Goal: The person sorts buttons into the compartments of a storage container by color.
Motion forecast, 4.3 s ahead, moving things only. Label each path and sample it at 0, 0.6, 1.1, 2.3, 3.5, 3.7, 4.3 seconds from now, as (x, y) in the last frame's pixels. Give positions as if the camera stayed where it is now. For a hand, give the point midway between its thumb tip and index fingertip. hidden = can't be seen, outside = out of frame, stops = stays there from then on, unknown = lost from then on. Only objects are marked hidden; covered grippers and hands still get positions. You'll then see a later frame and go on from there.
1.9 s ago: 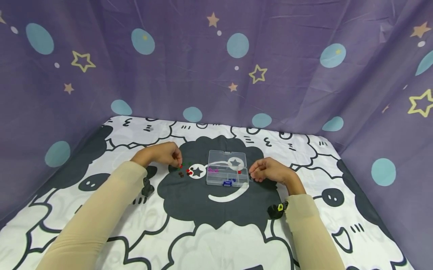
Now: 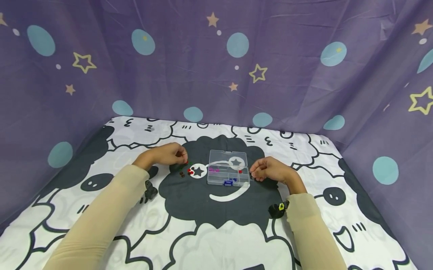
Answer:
red button: (186, 163) (197, 160) (208, 158) (231, 164) (240, 171) stops
left hand: (180, 161) (192, 159) (202, 158) (225, 162) (236, 168) (234, 168) (218, 163)

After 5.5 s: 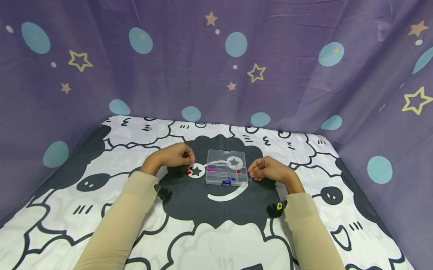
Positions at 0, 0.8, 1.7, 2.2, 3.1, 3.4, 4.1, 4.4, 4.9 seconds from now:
red button: (188, 170) (188, 170) (188, 170) (188, 170) (194, 165) (202, 162) (223, 161) (231, 163) (238, 166)
left hand: (187, 163) (181, 168) (180, 172) (178, 172) (188, 165) (196, 161) (217, 160) (224, 162) (233, 166)

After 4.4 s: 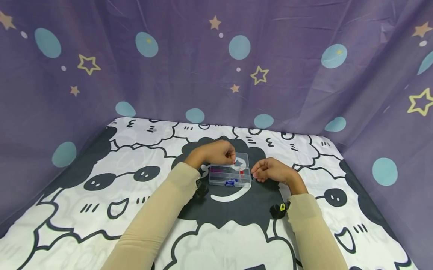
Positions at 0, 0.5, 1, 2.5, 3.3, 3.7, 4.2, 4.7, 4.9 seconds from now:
red button: (234, 164) (241, 167) (243, 171) stops
left hand: (227, 163) (235, 166) (238, 169) (217, 164) (194, 165) (188, 169) (186, 172) stops

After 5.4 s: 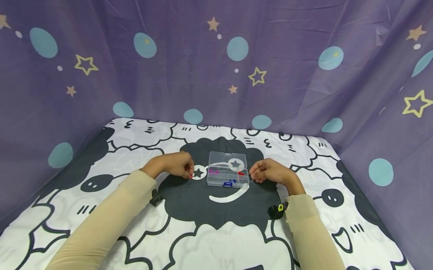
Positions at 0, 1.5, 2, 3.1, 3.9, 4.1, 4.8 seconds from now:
red button: (191, 176) (198, 170) (206, 166) (230, 167) (239, 170) stops
left hand: (185, 177) (190, 169) (199, 166) (224, 166) (232, 168) (234, 170) (235, 171)

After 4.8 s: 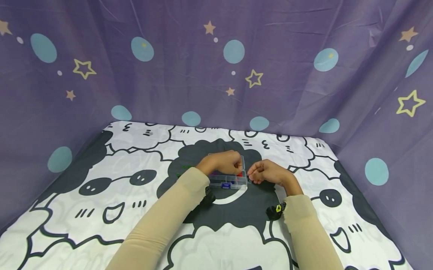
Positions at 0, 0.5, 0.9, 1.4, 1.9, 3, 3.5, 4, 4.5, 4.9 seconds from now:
left hand: (233, 173) (234, 173) (228, 171) (222, 169) (213, 166) (188, 165) (180, 165) (177, 167) stops

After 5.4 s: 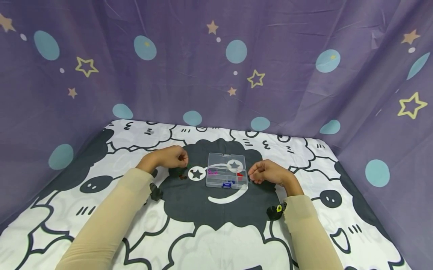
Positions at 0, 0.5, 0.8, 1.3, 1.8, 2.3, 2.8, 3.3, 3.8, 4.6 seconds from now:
dark brown button: (186, 166) (191, 165) (194, 165) (202, 165) (209, 167) (217, 170) (222, 171) (228, 171) (232, 172) (240, 178)
left hand: (181, 166) (184, 165) (188, 166) (195, 166) (203, 167) (212, 170) (216, 171) (222, 172) (226, 173) (233, 177)

